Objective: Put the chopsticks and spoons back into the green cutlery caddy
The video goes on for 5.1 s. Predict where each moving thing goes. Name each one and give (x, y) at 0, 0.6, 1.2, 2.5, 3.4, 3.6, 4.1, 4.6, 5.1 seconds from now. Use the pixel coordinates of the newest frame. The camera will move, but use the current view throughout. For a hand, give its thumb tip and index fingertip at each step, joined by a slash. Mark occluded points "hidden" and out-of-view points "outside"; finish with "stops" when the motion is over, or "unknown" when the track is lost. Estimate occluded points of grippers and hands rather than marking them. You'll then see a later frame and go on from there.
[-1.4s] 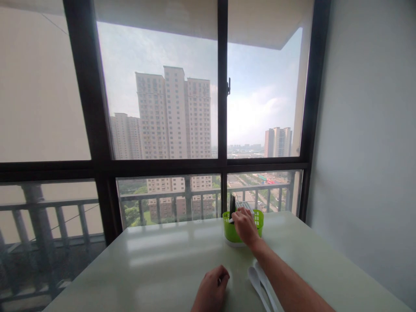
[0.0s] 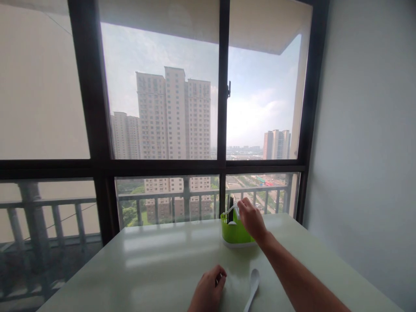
green cutlery caddy: (238, 229) (238, 229) (238, 229) (238, 229) (238, 229) (239, 229) (276, 224) (285, 219) (285, 219)
bunch of black chopsticks: (231, 211) (231, 211) (231, 211) (231, 211) (231, 211) (232, 208) (266, 205) (273, 203) (273, 203)
white plastic spoon: (254, 287) (254, 287) (245, 291) (231, 220) (231, 220) (232, 220) (272, 215) (280, 212) (280, 212)
left hand: (222, 279)/(226, 280) (223, 279)/(227, 282) (223, 279)/(226, 281) (224, 277)/(226, 280) (220, 272)/(217, 292) (221, 274)/(215, 293) (223, 274)/(214, 291) (223, 271)/(214, 288) (231, 288)/(227, 259)
right hand: (242, 208)/(238, 209) (247, 222)/(243, 223) (250, 281)/(241, 273) (262, 259)/(262, 267) (241, 214)/(242, 203) (239, 212)/(240, 210) (280, 208)/(279, 205) (257, 228)/(254, 237) (222, 285)/(217, 276)

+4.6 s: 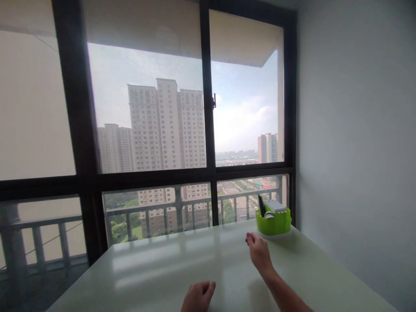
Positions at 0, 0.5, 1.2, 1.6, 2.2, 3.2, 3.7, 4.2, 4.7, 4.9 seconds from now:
green cutlery caddy: (274, 222) (274, 222) (274, 222) (274, 222) (274, 222) (274, 222) (274, 222) (274, 223) (248, 249) (229, 268)
bunch of black chopsticks: (262, 206) (262, 206) (262, 206) (262, 206) (262, 206) (262, 206) (262, 206) (262, 207) (237, 226) (216, 243)
white plastic spoon: (269, 215) (269, 215) (269, 215) (269, 215) (269, 215) (269, 215) (269, 215) (269, 216) (242, 240) (217, 263)
left hand: (217, 281)/(208, 300) (224, 299)/(220, 268) (221, 296)/(217, 266) (221, 295)/(219, 267) (221, 293)/(220, 268) (221, 292)/(221, 269) (214, 280)/(215, 269) (213, 277)/(213, 275) (213, 279)/(208, 262) (212, 284)/(206, 261)
right hand: (249, 233)/(247, 243) (216, 297)/(211, 287) (211, 305)/(207, 279) (213, 302)/(208, 283) (213, 302)/(209, 285) (213, 301)/(210, 289) (227, 264)/(223, 257) (277, 203)/(282, 202) (250, 231)/(258, 216) (227, 253)/(236, 227)

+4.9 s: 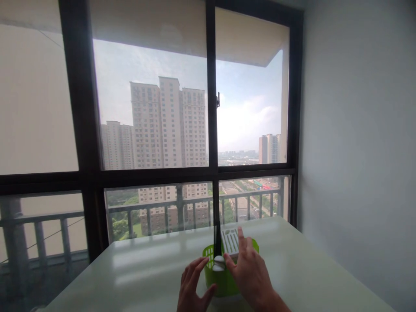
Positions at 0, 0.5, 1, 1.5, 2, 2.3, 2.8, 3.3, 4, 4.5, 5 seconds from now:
green cutlery caddy: (230, 268) (222, 280) (222, 279) (222, 279) (222, 279) (222, 279) (222, 279) (222, 279) (222, 279) (226, 286) (232, 287)
bunch of black chopsticks: (218, 242) (208, 247) (207, 256) (207, 256) (207, 256) (207, 256) (207, 256) (207, 256) (210, 252) (215, 260) (219, 266)
white plastic spoon: (218, 263) (207, 272) (203, 263) (176, 246) outside (89, 306) (80, 308) stops
left hand: (213, 283)/(207, 260) (207, 278)/(207, 266) (203, 267)/(207, 260) (164, 237)/(166, 237) (104, 282)/(97, 285) (94, 289)/(90, 290) (83, 292)/(74, 300) (76, 296)/(72, 304) (209, 277)/(202, 234) (211, 293)/(206, 237) (222, 290)/(203, 247)
right hand: (229, 252)/(238, 227) (239, 250)/(241, 236) (252, 250)/(251, 251) (254, 251)/(253, 252) (252, 251)/(252, 253) (253, 251)/(251, 253) (253, 250)/(252, 253) (252, 250)/(252, 253) (252, 250)/(251, 253) (252, 249)/(248, 253) (251, 249)/(248, 253)

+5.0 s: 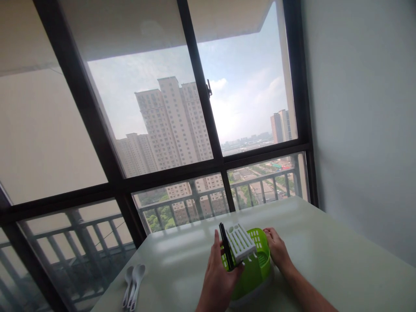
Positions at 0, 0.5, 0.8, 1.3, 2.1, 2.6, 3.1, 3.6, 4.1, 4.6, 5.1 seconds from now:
green cutlery caddy: (247, 264) (243, 263) (241, 264) (240, 262) (240, 262) (229, 257) (187, 242) (158, 232) (153, 233) stops
bunch of black chopsticks: (227, 249) (216, 254) (184, 244) (152, 275) (145, 278) stops
left hand: (238, 267)/(216, 232) (225, 256)/(226, 259) (179, 232)/(188, 235) (154, 270)/(156, 265) (208, 272)/(200, 251) (231, 246)/(220, 220) unknown
right hand: (265, 230)/(263, 234) (264, 231)/(255, 230) (262, 232)/(256, 231) (262, 232)/(257, 231) (262, 232)/(257, 231) (257, 241)/(253, 233) (255, 243)/(252, 237) (253, 243)/(252, 241) (261, 248)/(255, 247) (257, 257)/(253, 247) (257, 257)/(253, 247)

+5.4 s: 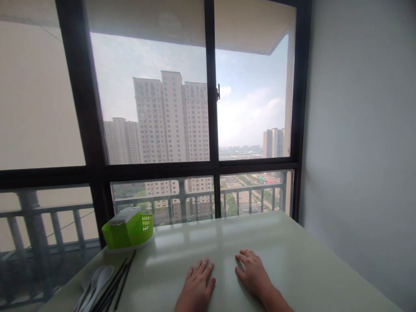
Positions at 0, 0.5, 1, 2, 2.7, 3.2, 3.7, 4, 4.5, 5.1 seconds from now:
bunch of black chopsticks: (116, 283) (116, 283) (116, 283) (117, 289) (141, 285) (157, 283) (181, 289) (181, 291) (187, 283) (225, 233)
right hand: (238, 268)/(235, 257) (238, 268)/(235, 257) (238, 268)/(235, 257) (239, 268)/(235, 259) (239, 268)/(235, 259) (239, 268)/(235, 259) (239, 268)/(236, 259) (239, 268)/(235, 259) (239, 268)/(236, 259) (222, 225)/(220, 217)

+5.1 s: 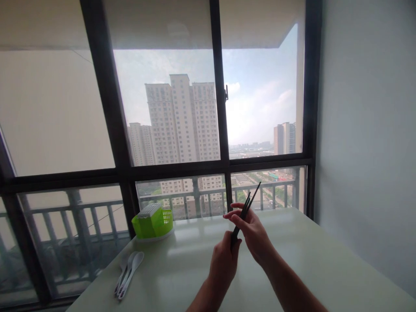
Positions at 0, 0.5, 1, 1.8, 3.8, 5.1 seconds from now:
bunch of black chopsticks: (239, 224) (225, 263) (229, 272) (275, 288) (279, 295) (279, 295)
white plastic spoon: (133, 270) (133, 270) (133, 270) (133, 270) (195, 263) hidden
white plastic spoon: (129, 270) (129, 270) (129, 270) (129, 270) (193, 263) hidden
white plastic spoon: (123, 270) (123, 270) (123, 270) (123, 270) (191, 263) hidden
right hand: (236, 218)/(233, 211) (216, 256)/(218, 271) (219, 280)/(224, 282) (268, 268)/(270, 263) (277, 253)/(279, 258) (268, 273)/(267, 273)

